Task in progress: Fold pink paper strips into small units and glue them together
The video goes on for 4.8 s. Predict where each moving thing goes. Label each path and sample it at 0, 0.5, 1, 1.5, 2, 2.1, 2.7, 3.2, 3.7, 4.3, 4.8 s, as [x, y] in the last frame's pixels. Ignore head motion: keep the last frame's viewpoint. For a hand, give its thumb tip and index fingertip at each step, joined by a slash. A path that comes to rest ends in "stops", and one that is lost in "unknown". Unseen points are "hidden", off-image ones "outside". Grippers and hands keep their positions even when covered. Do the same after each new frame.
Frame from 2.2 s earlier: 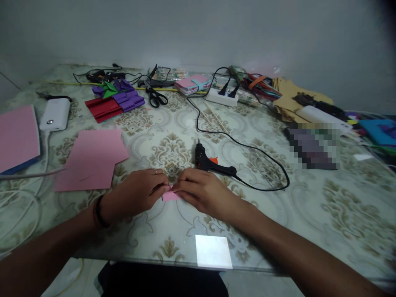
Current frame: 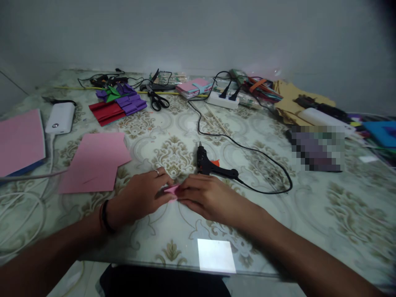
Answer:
small folded pink paper piece: [173, 191] [178, 185] [181, 194] [180, 190] [180, 187] [180, 187] [181, 187] [181, 189] [181, 191] [179, 187] [181, 186]
left hand: [170, 192]/[169, 189] [172, 185]/[168, 188] [171, 187]/[175, 189] [176, 192]/[173, 197] [175, 185]/[164, 199] [175, 185]/[165, 198] [176, 187]/[170, 198] [177, 187]/[170, 200] [176, 192]/[170, 200] [174, 188]/[166, 197] [175, 186]/[168, 200]
right hand: [180, 201]/[177, 201] [182, 187]/[185, 185] [189, 193]/[187, 192] [182, 194]/[187, 200] [180, 189]/[195, 200] [180, 188]/[194, 199] [179, 192]/[192, 199] [178, 194]/[191, 200] [183, 196]/[189, 199] [181, 190]/[195, 197] [181, 187]/[192, 198]

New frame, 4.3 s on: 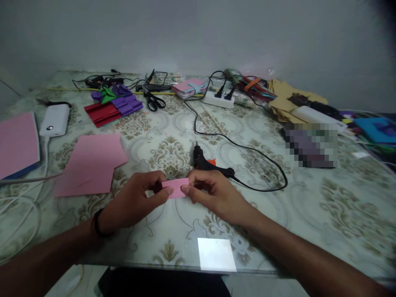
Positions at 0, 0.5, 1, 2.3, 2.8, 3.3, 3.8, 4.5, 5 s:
small folded pink paper piece: [176, 187] [177, 187] [177, 188] [171, 186] [173, 184] [174, 193] [173, 196] [172, 193] [168, 191]
left hand: [170, 188]/[162, 198] [171, 187]/[165, 201] [170, 185]/[161, 198] [170, 184]/[164, 196] [175, 196]/[175, 180] [170, 186]/[173, 192] [172, 189]/[172, 193] [169, 190]/[165, 195] [161, 183]/[159, 185]
right hand: [177, 191]/[191, 198] [176, 187]/[188, 198] [175, 195]/[191, 202] [174, 197]/[170, 181] [181, 183]/[181, 187] [182, 187]/[173, 191] [182, 188]/[175, 192] [177, 194]/[177, 199] [175, 201]/[173, 205]

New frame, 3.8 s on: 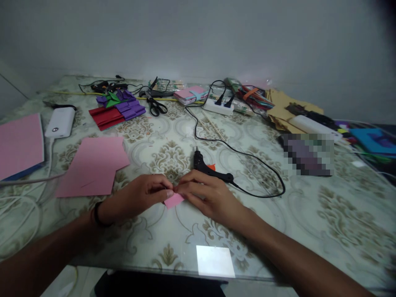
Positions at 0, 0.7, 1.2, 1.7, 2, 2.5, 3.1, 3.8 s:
left hand: [173, 192]/[173, 197] [170, 193]/[165, 198] [162, 186]/[160, 188] [162, 182]/[160, 184] [157, 192]/[167, 185] [158, 193]/[169, 188] [164, 199]/[170, 192] [168, 202]/[176, 181]
right hand: [183, 192]/[176, 196] [178, 197]/[177, 202] [176, 204]/[174, 208] [178, 205]/[176, 209] [181, 198]/[178, 203] [185, 199]/[176, 195] [187, 216]/[165, 212] [187, 216]/[168, 210]

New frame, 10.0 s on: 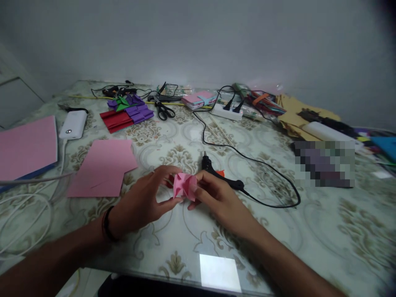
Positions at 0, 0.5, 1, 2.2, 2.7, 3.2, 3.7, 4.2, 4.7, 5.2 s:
left hand: [179, 197]/[181, 176] [175, 190]/[175, 188] [177, 190]/[176, 191] [181, 194]/[180, 191] [177, 197]/[177, 200] [182, 200]/[177, 204] [176, 188]/[170, 195] [177, 188]/[170, 196] [179, 192]/[175, 201] [178, 189]/[173, 199]
right hand: [188, 186]/[191, 191] [184, 187]/[188, 190] [185, 183]/[187, 188] [180, 194]/[186, 189] [181, 188]/[183, 193] [182, 189]/[186, 199] [184, 188]/[188, 199] [184, 186]/[185, 194] [179, 191]/[185, 199] [182, 186]/[188, 197]

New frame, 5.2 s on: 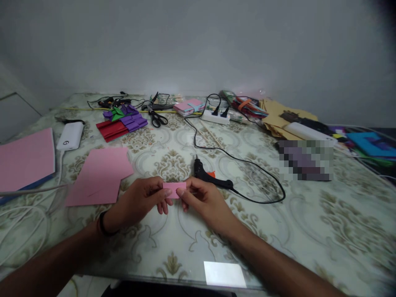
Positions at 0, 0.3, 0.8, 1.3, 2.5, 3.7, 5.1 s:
small folded pink paper piece: [174, 190] [176, 193] [174, 188] [176, 188] [172, 197] [171, 198] [174, 193]
left hand: [171, 191]/[167, 202] [172, 197]/[169, 204] [170, 189]/[167, 198] [168, 186]/[164, 194] [170, 199]/[163, 206] [168, 202]/[163, 207] [170, 193]/[165, 200]
right hand: [174, 188]/[180, 198] [174, 197]/[177, 201] [177, 188]/[182, 196] [176, 192]/[182, 199] [182, 203]/[181, 204] [184, 205]/[184, 207] [178, 193]/[180, 199]

